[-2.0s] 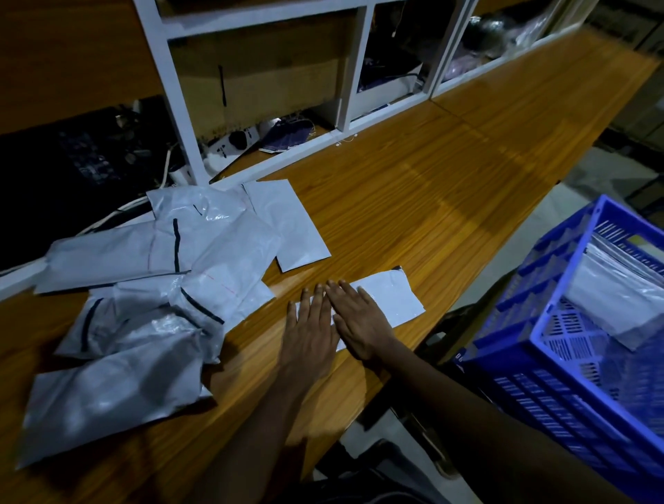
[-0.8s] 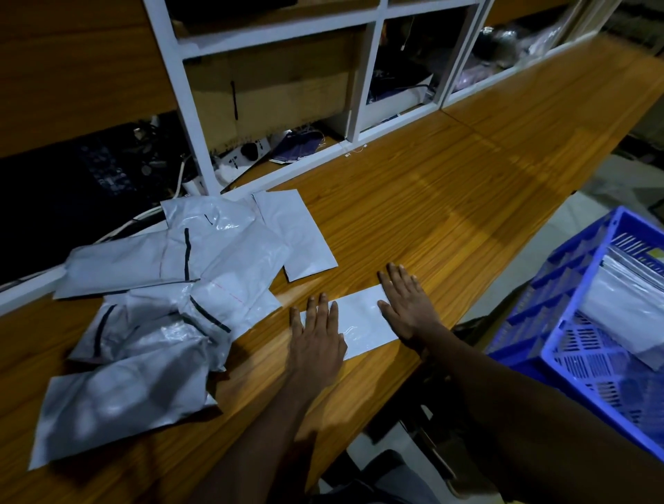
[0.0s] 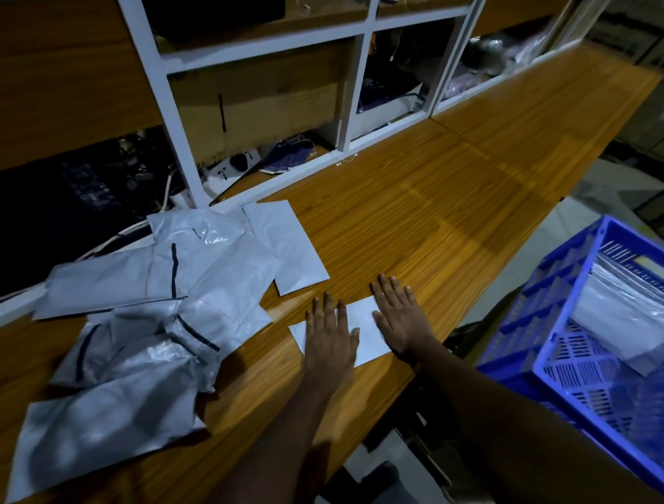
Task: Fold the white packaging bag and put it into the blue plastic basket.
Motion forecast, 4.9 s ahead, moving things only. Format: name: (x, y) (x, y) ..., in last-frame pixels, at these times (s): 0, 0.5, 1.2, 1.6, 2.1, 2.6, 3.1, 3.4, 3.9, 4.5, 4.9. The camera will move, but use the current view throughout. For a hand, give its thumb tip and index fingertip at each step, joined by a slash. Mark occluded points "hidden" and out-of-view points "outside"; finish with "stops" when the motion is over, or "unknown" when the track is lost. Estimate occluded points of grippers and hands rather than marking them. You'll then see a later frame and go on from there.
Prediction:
white packaging bag: (359, 333) (346, 336) (349, 336) (347, 336) (345, 337) (353, 333) (357, 331) (356, 330) (357, 330) (360, 330) (354, 333)
left hand: (355, 329)/(337, 312) (322, 350)/(307, 323) (319, 353)/(306, 324) (319, 352)/(307, 321) (320, 352)/(308, 321) (319, 351)/(307, 321) (344, 334)/(333, 313) (372, 335)/(362, 303) (337, 343)/(323, 317) (342, 344)/(334, 316) (338, 340)/(321, 313)
right hand: (374, 309)/(376, 282) (374, 308)/(378, 281) (362, 321)/(359, 291) (371, 303)/(379, 279) (372, 318)/(368, 290) (337, 336)/(335, 311) (382, 312)/(382, 285) (384, 311)/(384, 285) (386, 314)/(386, 286) (349, 325)/(348, 301) (375, 314)/(381, 285)

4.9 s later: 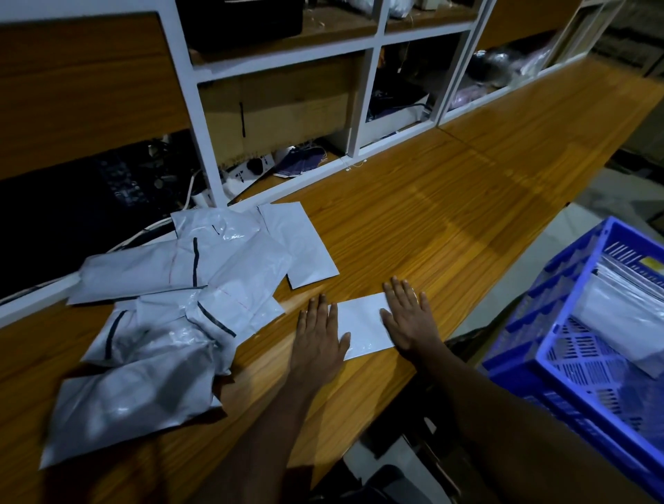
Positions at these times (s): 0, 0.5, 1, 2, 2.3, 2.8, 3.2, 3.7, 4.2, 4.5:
white packaging bag: (362, 325) (363, 327) (365, 326) (414, 255) (501, 230) outside (654, 305) (615, 315) (613, 315) (620, 313)
left hand: (347, 331)/(331, 307) (346, 319)/(333, 297) (346, 300)/(341, 289) (402, 246)/(390, 240) (499, 198)/(482, 199) outside (647, 271)/(636, 270) (607, 293)/(605, 292) (583, 314)/(627, 274) (592, 312)/(626, 270)
right hand: (383, 307)/(388, 281) (377, 298)/(375, 285) (376, 300)/(373, 281) (437, 237)/(435, 240) (539, 204)/(532, 209) outside outside (600, 345)/(642, 308) (608, 340)/(652, 302) (619, 330)/(662, 297)

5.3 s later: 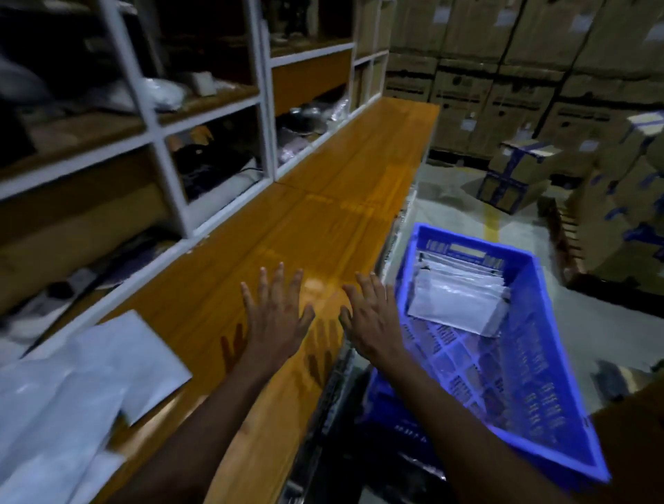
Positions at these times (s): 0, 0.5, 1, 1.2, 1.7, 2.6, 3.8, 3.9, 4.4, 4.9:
white packaging bag with black stripe: (64, 442) (64, 442) (35, 462) (36, 462) (120, 470) (218, 442) (225, 436) (223, 440) (224, 436) (221, 439)
left hand: (311, 303)/(294, 277) (115, 436)/(93, 410) (93, 451)/(31, 412) (85, 451)/(35, 416) (147, 489)/(120, 449) (225, 446)/(214, 425) (218, 449)/(208, 425) (213, 468)/(200, 439) (203, 468)/(194, 442) (212, 465)/(200, 439)
right hand: (343, 310)/(346, 294) (144, 424)/(154, 403) (122, 429)/(133, 406) (125, 424)/(139, 400) (176, 421)/(187, 399) (228, 423)/(236, 397) (227, 415)/(230, 391) (226, 418)/(228, 395) (207, 450)/(208, 424) (222, 423)/(232, 394)

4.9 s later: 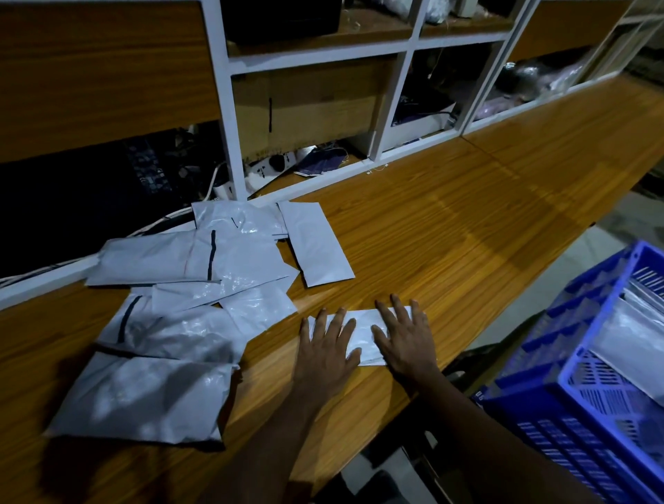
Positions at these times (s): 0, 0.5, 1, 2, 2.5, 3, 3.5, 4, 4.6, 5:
left hand: (358, 351)/(349, 327) (362, 335)/(354, 316) (371, 331)/(368, 313) (357, 358)/(348, 329) (363, 357)/(354, 332) (346, 365)/(340, 333) (376, 353)/(364, 324) (358, 351)/(353, 320) (362, 355)/(357, 327) (356, 350)/(353, 326)
right hand: (376, 325)/(382, 307) (381, 311)/(392, 297) (376, 322)/(380, 307) (377, 342)/(378, 317) (371, 344)/(369, 316) (390, 332)/(393, 314) (378, 334)/(378, 320) (392, 316)/(393, 297) (367, 338)/(368, 323) (377, 340)/(377, 320)

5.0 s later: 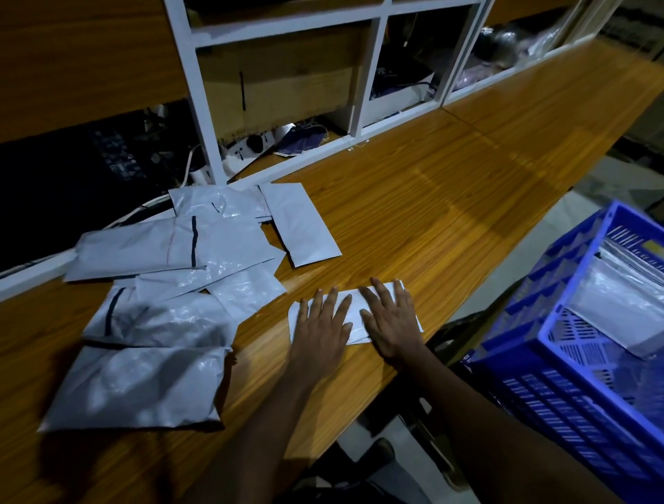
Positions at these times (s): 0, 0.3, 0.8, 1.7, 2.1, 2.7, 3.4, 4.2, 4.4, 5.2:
white packaging bag with black stripe: (355, 316) (355, 315) (354, 311) (382, 273) (436, 240) (651, 242) (621, 308) (605, 303) (610, 296) (623, 307)
left hand: (347, 325)/(343, 302) (339, 329)/(338, 302) (343, 348)/(345, 334) (364, 280)/(362, 279) (432, 214)/(433, 212) outside (625, 282)/(615, 279) (581, 303)/(631, 266) (597, 297)/(636, 261) outside/(656, 247)
right hand: (367, 314)/(366, 295) (378, 299)/(377, 279) (380, 333)/(383, 325) (402, 275)/(404, 272) (477, 219)/(474, 229) outside outside/(662, 323) (608, 325)/(650, 287) (615, 317)/(657, 283) outside

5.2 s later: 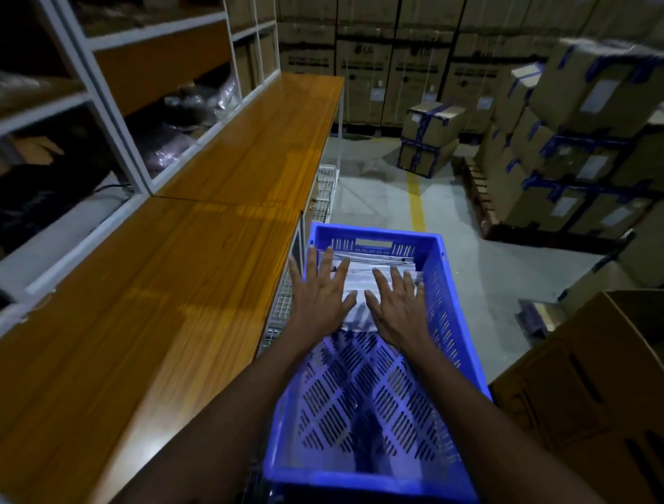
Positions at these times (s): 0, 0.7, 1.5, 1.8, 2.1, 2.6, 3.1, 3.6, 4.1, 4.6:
smooth white packaging bag: outside outside outside (54, 491) outside outside (128, 495) (132, 478) stops
left hand: (356, 291)/(342, 262) outside outside outside outside outside outside outside/(50, 480) outside/(75, 489) outside/(70, 478)
right hand: (369, 290)/(379, 278) outside outside outside outside outside outside/(86, 502) outside/(83, 484) outside/(90, 469) outside/(89, 461)

